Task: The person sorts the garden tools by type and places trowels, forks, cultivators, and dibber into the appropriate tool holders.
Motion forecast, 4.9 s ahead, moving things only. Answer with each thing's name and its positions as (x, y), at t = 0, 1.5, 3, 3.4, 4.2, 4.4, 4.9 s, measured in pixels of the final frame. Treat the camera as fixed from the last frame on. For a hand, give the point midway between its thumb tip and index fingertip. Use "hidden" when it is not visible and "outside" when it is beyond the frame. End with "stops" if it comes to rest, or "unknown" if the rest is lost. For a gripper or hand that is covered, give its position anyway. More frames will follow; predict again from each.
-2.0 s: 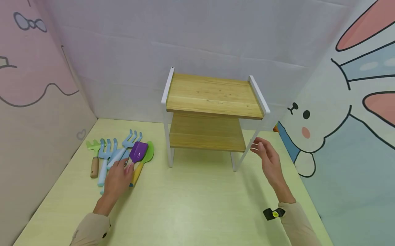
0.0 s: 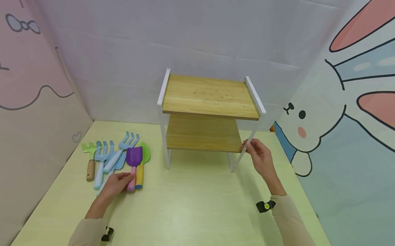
purple shovel with pink handle: (134, 165) (136, 161) (142, 155) (150, 158) (171, 161) (175, 160) (184, 152)
left hand: (132, 175) (134, 173) (142, 171) (149, 175) (168, 177) (172, 177) (181, 169)

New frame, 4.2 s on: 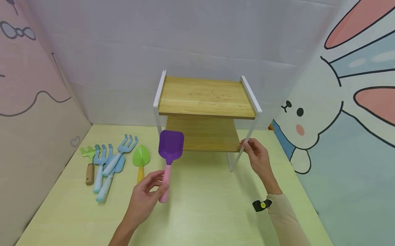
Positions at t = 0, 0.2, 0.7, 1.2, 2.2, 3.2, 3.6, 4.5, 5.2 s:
purple shovel with pink handle: (169, 162) (173, 161) (182, 153) (182, 147) (184, 142) (186, 137) (186, 134) (186, 128) (198, 127)
left hand: (166, 178) (170, 178) (179, 170) (180, 162) (184, 153) (188, 144) (187, 140) (188, 132) (198, 132)

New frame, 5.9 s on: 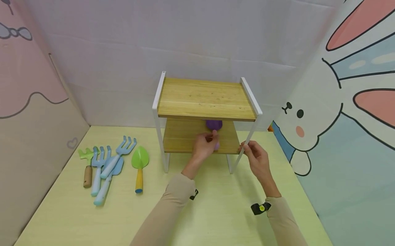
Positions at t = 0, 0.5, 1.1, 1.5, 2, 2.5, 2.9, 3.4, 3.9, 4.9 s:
left hand: (216, 135) (222, 139) (224, 140) (226, 140) (223, 135) (215, 138) (211, 143) (206, 147) (200, 155) (185, 166)

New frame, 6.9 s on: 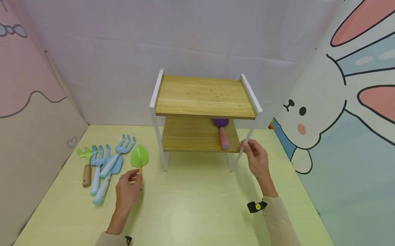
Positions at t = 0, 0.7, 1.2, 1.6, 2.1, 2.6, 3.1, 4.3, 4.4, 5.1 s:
green trowel with yellow handle: (139, 167) (140, 167) (140, 168) (141, 169) (143, 173) (145, 174) (145, 172) (154, 173) (157, 174) (172, 173)
left hand: (139, 173) (136, 176) (137, 177) (140, 178) (142, 182) (145, 185) (147, 185) (157, 188) (158, 188) (172, 188)

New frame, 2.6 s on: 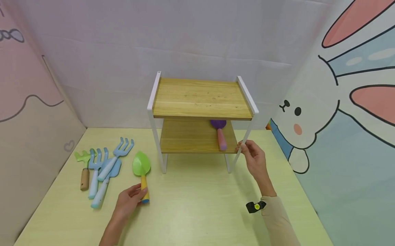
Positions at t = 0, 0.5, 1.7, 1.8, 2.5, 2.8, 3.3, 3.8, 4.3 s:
green trowel with yellow handle: (143, 176) (144, 173) (152, 175) (155, 176) (170, 175) (176, 170) (183, 165) (189, 159) (193, 156)
left hand: (144, 187) (146, 187) (155, 189) (157, 190) (171, 189) (175, 185) (182, 181) (187, 175) (192, 170)

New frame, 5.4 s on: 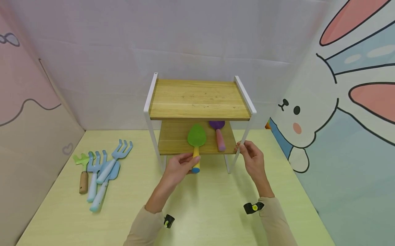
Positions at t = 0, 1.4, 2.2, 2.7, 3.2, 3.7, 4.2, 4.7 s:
green trowel with yellow handle: (196, 147) (197, 135) (198, 131) stops
left hand: (196, 156) (198, 141) (201, 138) (201, 136) (200, 136) (197, 138) (194, 145) (190, 153)

